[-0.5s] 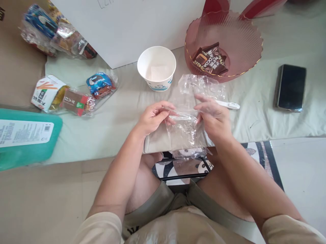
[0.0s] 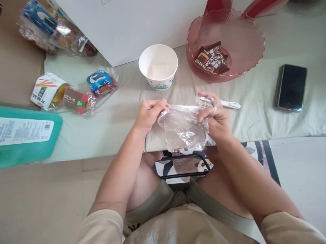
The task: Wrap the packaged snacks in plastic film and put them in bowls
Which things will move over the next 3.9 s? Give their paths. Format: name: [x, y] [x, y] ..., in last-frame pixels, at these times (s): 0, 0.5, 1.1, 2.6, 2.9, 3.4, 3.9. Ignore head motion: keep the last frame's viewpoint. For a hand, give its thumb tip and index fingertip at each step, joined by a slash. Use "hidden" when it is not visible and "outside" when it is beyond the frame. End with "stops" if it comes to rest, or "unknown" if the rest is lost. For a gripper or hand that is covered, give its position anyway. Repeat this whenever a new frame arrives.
clear plastic film: [184, 125] [180, 118] [184, 111] [187, 114] [186, 109] [184, 113] [184, 123]
left hand: [168, 100]/[168, 112] [169, 113]/[164, 93] [171, 112]/[174, 106] [181, 112]/[174, 95] [188, 118]/[186, 112] [181, 115]/[182, 112] [177, 113]/[178, 120]
right hand: [194, 114]/[196, 122] [191, 113]/[198, 99] [189, 112]/[193, 112] [188, 117]/[191, 116] [186, 112]/[191, 113] [184, 116]/[189, 116] [194, 111]/[189, 118]

